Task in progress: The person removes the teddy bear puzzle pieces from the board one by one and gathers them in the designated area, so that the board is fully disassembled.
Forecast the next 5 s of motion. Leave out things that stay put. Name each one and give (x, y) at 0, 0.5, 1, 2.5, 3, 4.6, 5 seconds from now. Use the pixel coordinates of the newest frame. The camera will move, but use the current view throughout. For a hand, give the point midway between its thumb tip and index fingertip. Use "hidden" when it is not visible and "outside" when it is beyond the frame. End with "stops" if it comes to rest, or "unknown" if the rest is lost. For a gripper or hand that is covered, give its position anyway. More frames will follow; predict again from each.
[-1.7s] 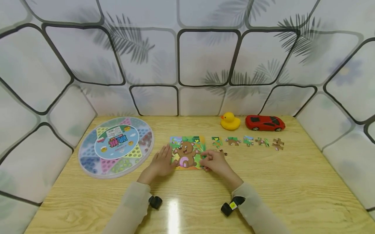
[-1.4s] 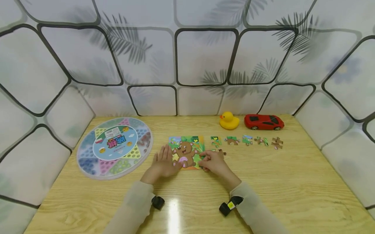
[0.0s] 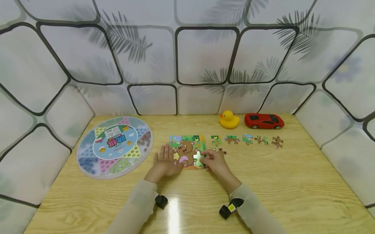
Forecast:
green leaf corner puzzle piece: (198, 160) (198, 160) (199, 160) (220, 155) (232, 154) (235, 154) (236, 154)
right hand: (200, 158) (201, 157) (201, 156) (223, 151) (235, 149) stops

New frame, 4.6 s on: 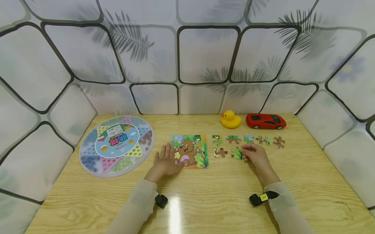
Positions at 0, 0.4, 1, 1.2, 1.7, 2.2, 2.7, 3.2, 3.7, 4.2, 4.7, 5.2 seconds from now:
right hand: (241, 148) (239, 147) (222, 148) (215, 149) (201, 154) (194, 158) (191, 159) (191, 159) (191, 159) (193, 157) stops

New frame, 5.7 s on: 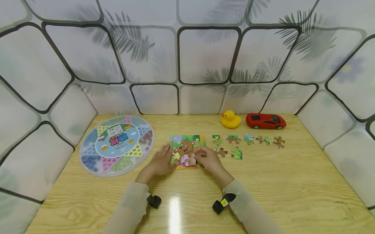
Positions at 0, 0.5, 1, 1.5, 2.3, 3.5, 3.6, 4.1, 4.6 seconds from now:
pink and brown bear belly puzzle piece: (188, 160) (189, 161) (202, 157) (224, 151) (251, 151) stops
right hand: (193, 155) (194, 154) (209, 151) (231, 147) (256, 146) (259, 149) (259, 149) (259, 147) (244, 144)

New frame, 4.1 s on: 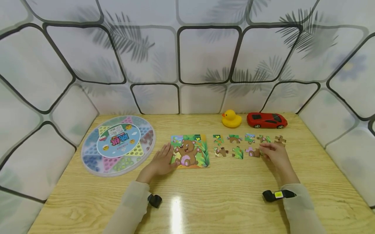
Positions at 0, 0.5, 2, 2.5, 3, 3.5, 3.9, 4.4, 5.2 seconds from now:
right hand: (259, 146) (245, 143) (188, 152) (182, 156) (182, 159) (181, 158) (181, 158) stops

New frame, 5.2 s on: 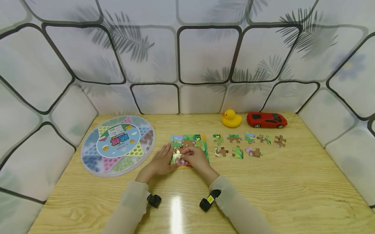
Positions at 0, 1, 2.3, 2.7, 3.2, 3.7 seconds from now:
yellow star corner puzzle piece: (178, 157) (182, 156) (234, 147) (250, 147) (266, 151) hidden
right hand: (181, 155) (185, 153) (236, 143) (252, 144) (270, 147) unknown

